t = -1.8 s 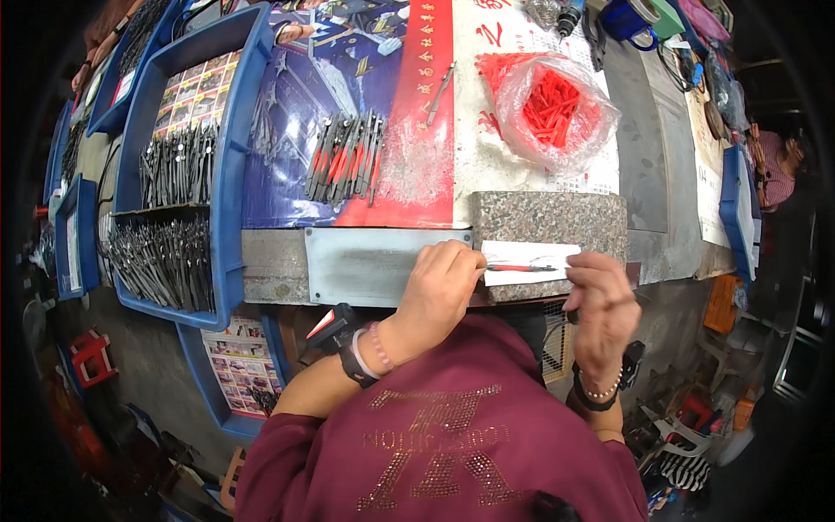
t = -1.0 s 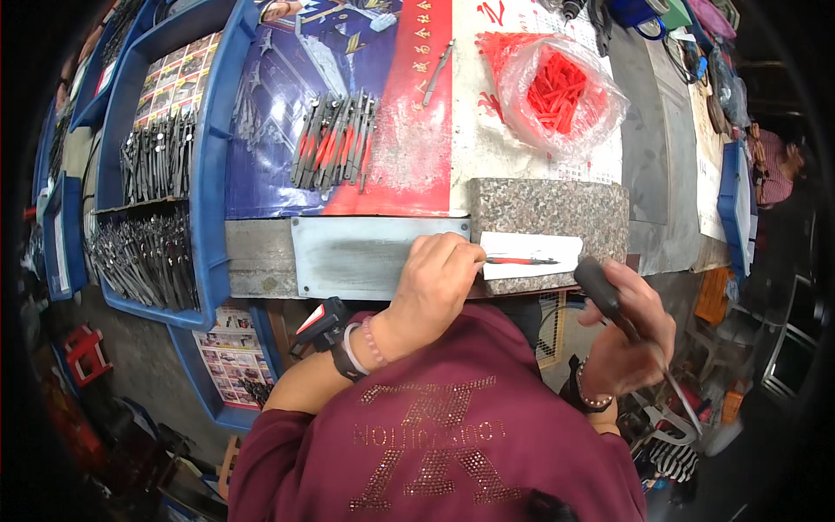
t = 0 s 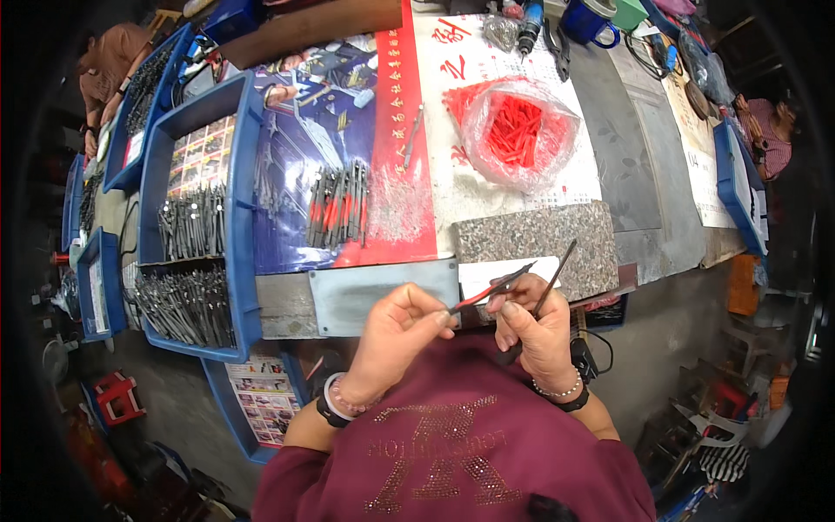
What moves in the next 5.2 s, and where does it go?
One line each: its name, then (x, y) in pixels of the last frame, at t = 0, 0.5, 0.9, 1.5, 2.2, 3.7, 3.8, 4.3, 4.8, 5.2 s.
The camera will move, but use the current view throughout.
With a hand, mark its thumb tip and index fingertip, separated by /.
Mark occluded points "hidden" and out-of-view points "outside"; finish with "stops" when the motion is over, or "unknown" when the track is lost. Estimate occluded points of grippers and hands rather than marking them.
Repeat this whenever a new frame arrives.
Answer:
black-handled screwdriver: (540, 301) (480, 313) (475, 313) (463, 322) (495, 312) (494, 136) (491, 136) (537, 107) (549, 49) (501, 40)
metal compass with red insert: (491, 290) (462, 295) (453, 290) (450, 291) (317, 191) hidden hidden hidden hidden hidden
dark metal compass: (414, 136) (414, 136) (414, 136) (414, 136) (414, 136) (416, 306) (425, 307) (430, 312) (412, 304) (400, 290)
red plastic strip: hidden hidden hidden hidden hidden hidden hidden hidden (519, 40) (488, 27)
left hand: (441, 313)/(439, 309) (452, 326)/(455, 286) (446, 324)/(445, 293) (446, 319)/(437, 291) (319, 199)/(311, 185) (374, 289)/(379, 283) (383, 290)/(386, 285) (385, 295)/(391, 286) (377, 294)/(383, 288) (361, 284)/(364, 280)
right hand: (507, 303)/(499, 287) (454, 308)/(464, 298) (448, 305)/(455, 296) (446, 302)/(454, 293) (477, 319)/(484, 309) (518, 144)/(516, 141) (515, 141)/(514, 140) (531, 110)/(533, 102) (534, 26)/(534, 22) (486, 26)/(486, 26)

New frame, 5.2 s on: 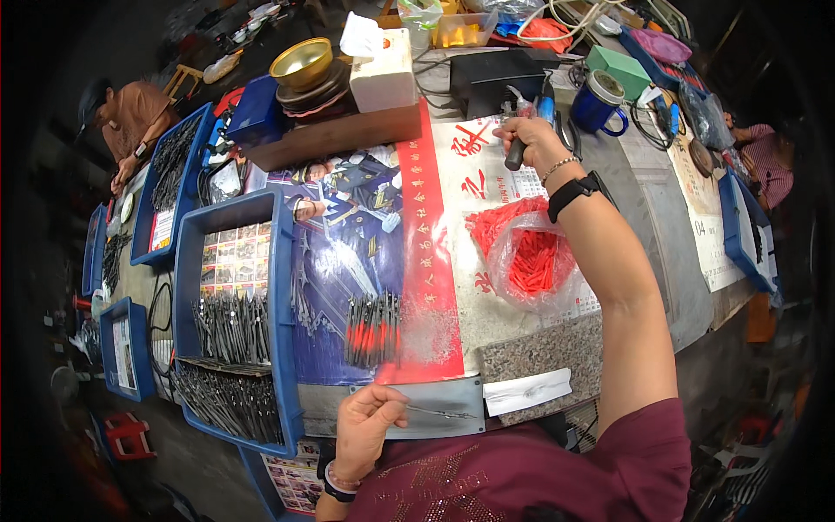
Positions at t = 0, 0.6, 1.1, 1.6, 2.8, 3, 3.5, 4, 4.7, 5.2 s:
black-handled screwdriver: (515, 141) (537, 257) (526, 230) (570, 370) (571, 396) (568, 407) (537, 444) (516, 461) (599, 424) (554, 410)
dark metal compass: (434, 412) (449, 429) (440, 454) (484, 442) (487, 456) (494, 448) (497, 445) (488, 444) (519, 396) (510, 393)
red plastic insert: hidden hidden hidden (525, 390) (535, 402) (529, 413) (495, 433) (485, 439) (509, 397) (506, 394)
left hand: (399, 401)/(401, 397) (415, 417)/(417, 412) (397, 446)/(399, 441) (465, 423)/(468, 419) (479, 411)/(482, 405) (474, 407)/(477, 398) (475, 416)/(487, 406) (475, 419)/(485, 411) (487, 404)/(488, 400) (489, 400)/(491, 395)
right hand: (501, 127)/(501, 126) (547, 281)/(545, 274) (539, 245)/(542, 246) (535, 409)/(545, 407) (523, 418)/(522, 410) (532, 423)/(524, 415) (510, 443)/(503, 431) (498, 457)/(490, 441) (599, 424)/(575, 392) (527, 404)/(526, 396)

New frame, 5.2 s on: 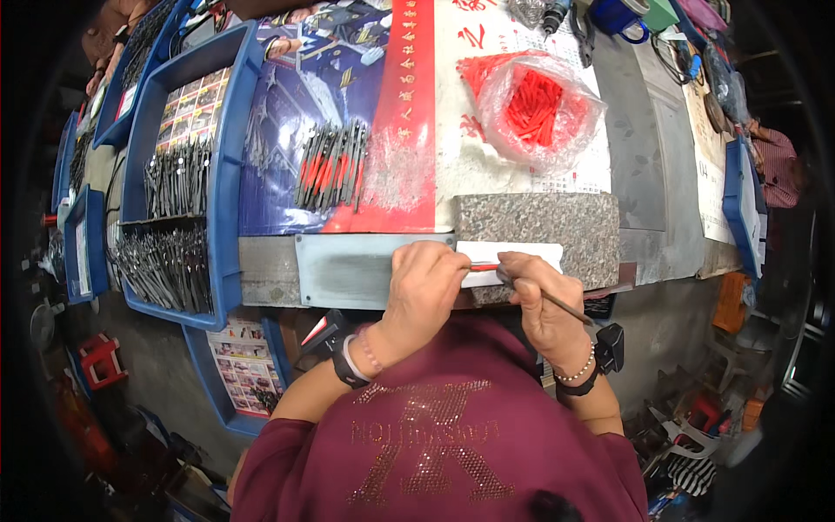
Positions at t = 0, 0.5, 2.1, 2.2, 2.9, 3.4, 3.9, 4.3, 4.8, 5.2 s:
black-handled screwdriver: (543, 294) (539, 285) (592, 303) (592, 305) (544, 298) (540, 292) (518, 298) (510, 297) (520, 294) (517, 299)
dark metal compass: (488, 268) (477, 270) (499, 269) (499, 270) (505, 282) (500, 278) (475, 275) (470, 275) (480, 295) (474, 300)
red plastic insert: (483, 268) (476, 270) (492, 269) (492, 269) (489, 285) (484, 283) hidden hidden hidden hidden
left hand: (462, 273)/(465, 265) (455, 274)/(460, 268) (455, 275)/(458, 270) (455, 274)/(458, 270) (449, 296)/(449, 288) (443, 305)/(461, 294) (455, 295)/(466, 261) (456, 297)/(462, 271) (472, 316)/(481, 269) (469, 320)/(481, 275)
right hand: (510, 279)/(509, 270) (504, 272)/(500, 267) (594, 288)/(570, 285) (590, 291)/(569, 287) (521, 282)/(516, 271) (518, 273)/(511, 266) (464, 284)/(476, 282) (467, 283)/(474, 280) (491, 288)/(488, 302) (481, 289)/(484, 304)

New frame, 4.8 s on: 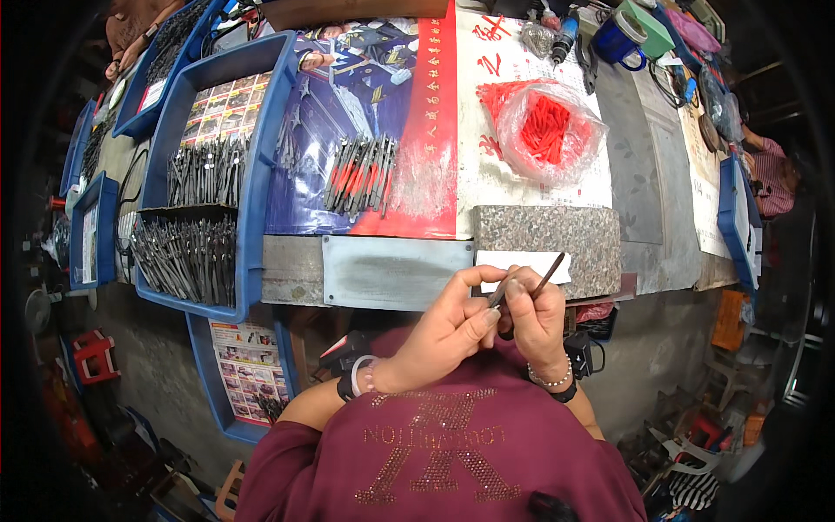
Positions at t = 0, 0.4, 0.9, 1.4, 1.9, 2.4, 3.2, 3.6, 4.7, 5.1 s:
black-handled screwdriver: (535, 292) (532, 297) (526, 302) (546, 323) (527, 323) (522, 314) (501, 277) (503, 303) (491, 356) (466, 332)
dark metal compass: (498, 294) (493, 298) (498, 298) (505, 325) (492, 286) (488, 295) (342, 148) hidden hidden hidden
left hand: (492, 312)/(499, 271) (489, 316)/(500, 275) (486, 319)/(490, 284) (495, 336)/(503, 305) (480, 310)/(487, 273) (486, 315)/(501, 274) (382, 162)/(375, 145) unknown
right hand: (509, 287)/(505, 301) (499, 288)/(501, 303) (500, 294)/(496, 322) (509, 304)/(510, 320) (478, 297)/(493, 296) (497, 285)/(505, 298) (476, 287)/(478, 277) (474, 316)/(476, 299) (464, 365)/(466, 346) (444, 346)/(447, 329)

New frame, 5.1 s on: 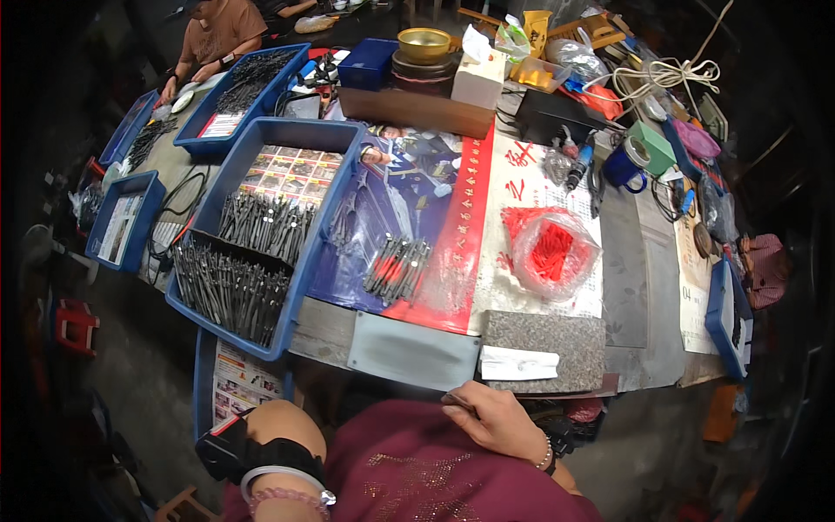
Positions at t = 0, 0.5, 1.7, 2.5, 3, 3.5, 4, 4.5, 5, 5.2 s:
black-handled screwdriver: (466, 406) (475, 391) (467, 366) (475, 390) (559, 390) (531, 362) (526, 365) (530, 360) (541, 360) (541, 364)
right hand: (446, 414)/(451, 401) (455, 399)/(458, 386) (453, 379)/(452, 369) (463, 404)/(457, 389) (534, 380)/(525, 386) (508, 349)/(497, 350) (506, 356)/(498, 368) (505, 350)/(507, 359) (522, 352)/(518, 364) (519, 359)/(515, 372)

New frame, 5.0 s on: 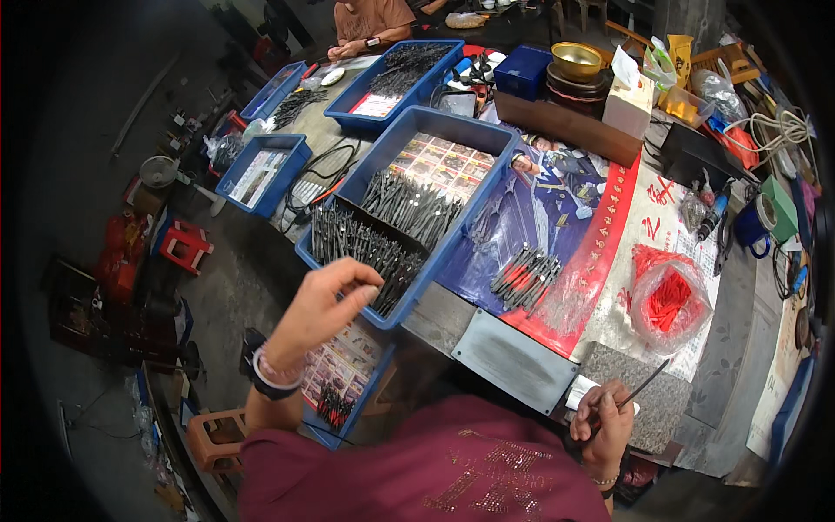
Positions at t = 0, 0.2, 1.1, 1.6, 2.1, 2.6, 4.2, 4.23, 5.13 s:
black-handled screwdriver: (622, 405) (621, 409) (603, 412) (596, 408) (594, 414) (588, 415) hidden hidden (583, 424)
bunch of dark metal compasses: hidden hidden (394, 196) (395, 196) (394, 195) (391, 191) (375, 187) (375, 187) (592, 249)
left hand: (373, 290)/(377, 281) (357, 230)/(357, 222) (402, 204)/(376, 193) (405, 210)/(381, 200) (406, 207)/(378, 198) (401, 201)/(378, 192) (381, 183)/(379, 171) (380, 181)/(379, 170) (606, 251)/(610, 247)
right hand: (609, 391)/(601, 402) (604, 398)/(595, 409) (577, 407)/(568, 416) (566, 408)/(560, 417) (565, 413)/(559, 422) (559, 416)/(554, 424) unknown

